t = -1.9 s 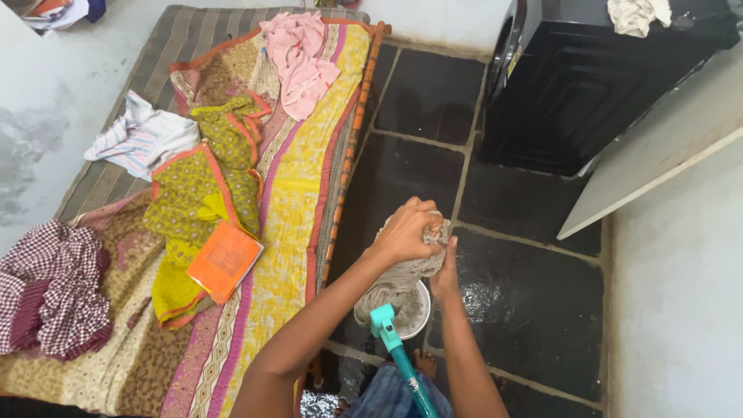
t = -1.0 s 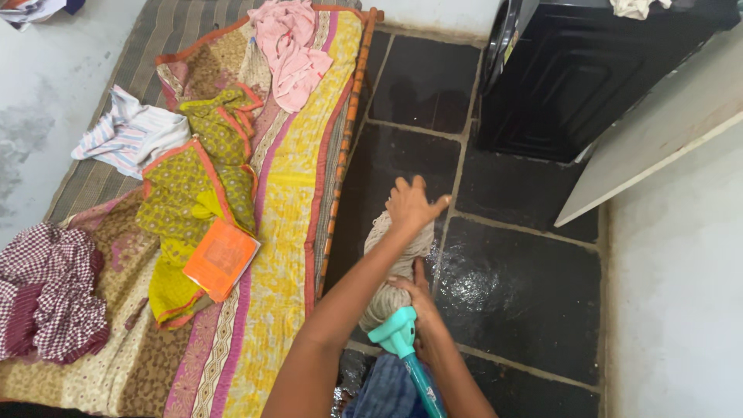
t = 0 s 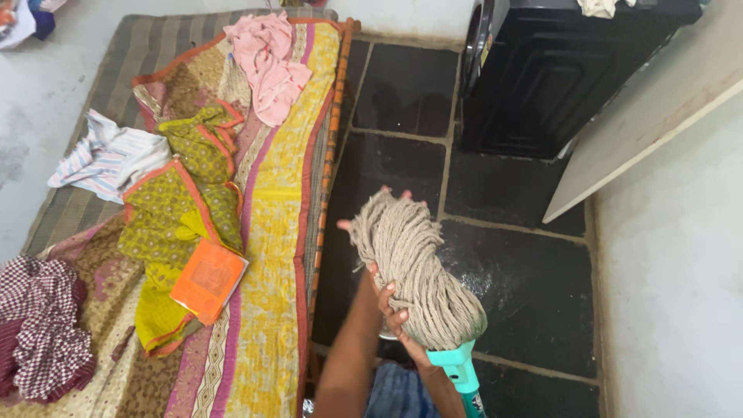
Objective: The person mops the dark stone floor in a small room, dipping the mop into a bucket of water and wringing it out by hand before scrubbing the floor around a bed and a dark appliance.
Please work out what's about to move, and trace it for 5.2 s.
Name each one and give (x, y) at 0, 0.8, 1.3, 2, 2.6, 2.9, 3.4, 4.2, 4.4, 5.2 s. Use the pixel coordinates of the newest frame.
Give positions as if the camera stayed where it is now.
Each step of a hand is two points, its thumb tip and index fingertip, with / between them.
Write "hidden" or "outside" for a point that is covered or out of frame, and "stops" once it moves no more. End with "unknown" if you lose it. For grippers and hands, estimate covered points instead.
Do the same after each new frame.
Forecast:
string mop with green handle: (439, 313) (384, 333) (384, 331) (395, 321) (461, 304) (473, 294) (435, 260) (499, 327) (507, 333) (492, 214)
left hand: (356, 215)/(402, 192) (417, 232)/(415, 225) (431, 228)/(416, 237) (419, 213)/(423, 229) (457, 275)/(435, 258) (482, 291)/(478, 297) (450, 251)/(428, 252) (402, 256)/(402, 258) (399, 259)/(400, 261) (430, 208)/(429, 189)
right hand: (441, 282)/(388, 258) (383, 295)/(385, 283) (380, 299)/(393, 282) (393, 292)/(407, 277) (464, 260)/(453, 262) (475, 249)/(486, 239) (460, 216)/(473, 203) (518, 366)/(570, 369) (639, 381)/(653, 367) (500, 220)/(513, 207)

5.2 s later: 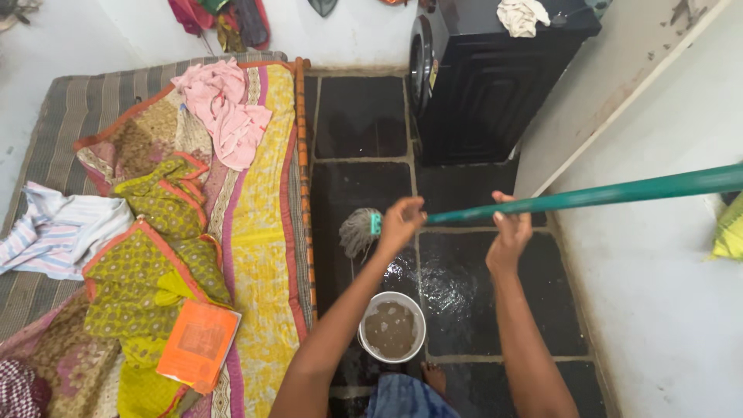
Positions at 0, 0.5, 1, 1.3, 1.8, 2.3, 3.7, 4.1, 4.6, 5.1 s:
string mop with green handle: (488, 211) (410, 245) (409, 214) (419, 160) (468, 143) (563, 180) outside outside outside outside
left hand: (426, 217)/(421, 199) (453, 262)/(442, 262) (428, 245)/(423, 247) (428, 199)/(422, 175) (491, 200)/(482, 170) (603, 214)/(587, 224) outside outside outside outside
right hand: (500, 214)/(509, 200) (486, 294)/(465, 290) (416, 292)/(436, 292) (430, 205)/(438, 208) (506, 185)/(507, 193) (625, 228)/(640, 239) outside outside unknown

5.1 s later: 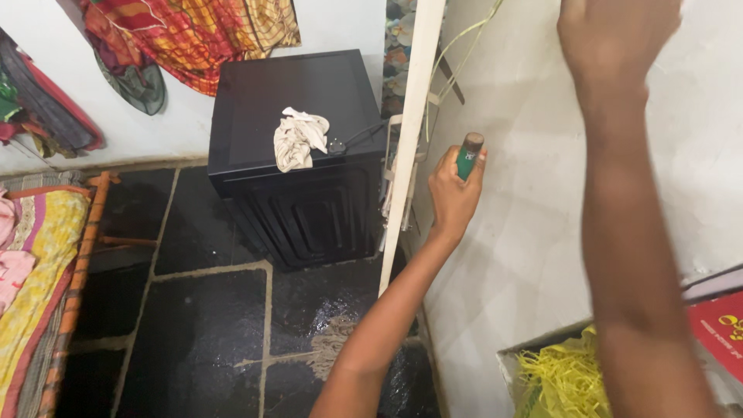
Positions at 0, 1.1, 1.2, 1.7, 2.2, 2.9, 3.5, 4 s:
string mop with green handle: (447, 215) outside outside outside outside outside outside (229, 279)
left hand: (485, 152)/(469, 163) outside outside outside outside outside outside (250, 334)/(256, 314)
right hand: outside/(593, 9) outside outside outside outside outside outside (215, 354)/(218, 356)

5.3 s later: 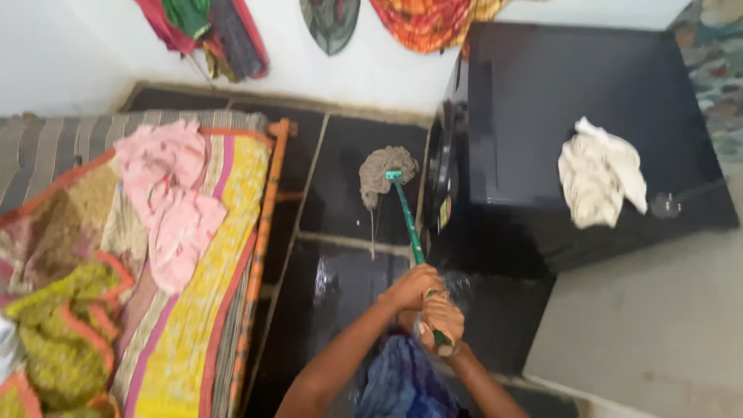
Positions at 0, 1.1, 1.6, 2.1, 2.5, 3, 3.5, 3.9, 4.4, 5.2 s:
string mop with green handle: (412, 235) (416, 46) (433, 26) (461, 17) outside (604, 12) (525, 1) outside outside (251, 14)
left hand: (440, 300)/(436, 297) (435, 77)/(433, 77) (450, 59)/(447, 56) (475, 65)/(467, 65) (515, 37)/(523, 15) (635, 64)/(650, 54) (555, 31)/(562, 25) (470, 5)/outside outside (295, 46)/(292, 36)
right hand: (423, 321)/(431, 328) (413, 17)/(423, 25) outside outside outside outside outside outside outside (295, 0)/(305, 4)

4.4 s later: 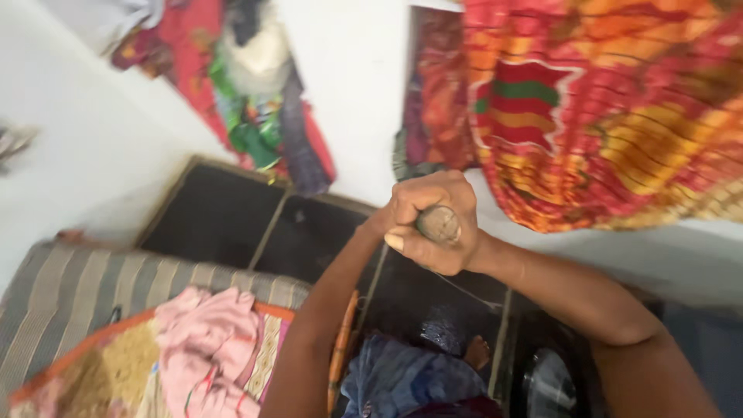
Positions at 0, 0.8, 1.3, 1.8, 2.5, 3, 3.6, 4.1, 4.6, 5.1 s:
string mop with green handle: (432, 223) (263, 216) (258, 204) (223, 176) (175, 173) (225, 218) (209, 205) (159, 163) (219, 208) (232, 215)
left hand: (434, 215)/(436, 201) (321, 234)/(318, 218) (341, 225)/(328, 229) (297, 184)/(292, 196) (235, 201)/(227, 196) (289, 234)/(282, 246) (277, 225)/(273, 232) (212, 191)/(204, 181) (296, 235)/(285, 241) (310, 254)/(303, 262)
right hand: (392, 233)/(421, 231) (322, 222)/(336, 224) (343, 232)/(348, 225) (279, 189)/(291, 181) (210, 205)/(220, 201) (263, 273)/(275, 264) (257, 255)/(278, 246) (176, 194)/(190, 190) (264, 249)/(279, 248) (278, 266)/(290, 267)

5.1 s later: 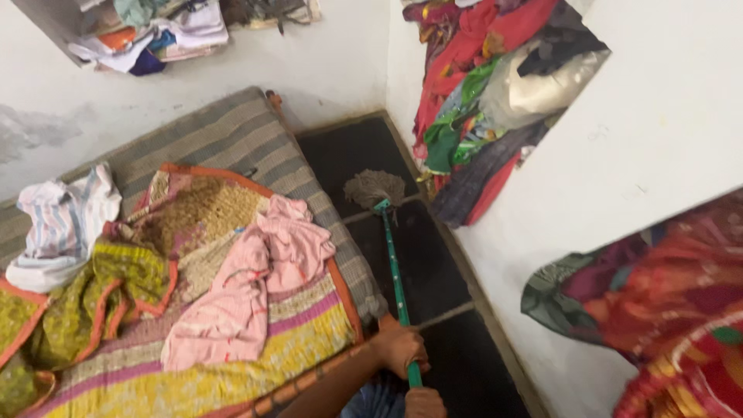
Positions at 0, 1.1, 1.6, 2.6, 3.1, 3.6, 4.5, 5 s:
string mop with green handle: (396, 279) (396, 178) (432, 319) (475, 268) (489, 263) (504, 276) (531, 374) (446, 225)
left hand: (424, 371)/(411, 367) (422, 231)/(423, 221) (488, 368)/(476, 360) (544, 314)/(541, 311) (540, 306)/(537, 302) (531, 295)/(522, 297) outside (495, 273)/(488, 269)
right hand: (399, 397)/(406, 403) (435, 230)/(429, 241) outside (641, 341)/(616, 342) (660, 328)/(648, 329) (603, 355)/(611, 364) outside (502, 291)/(509, 290)

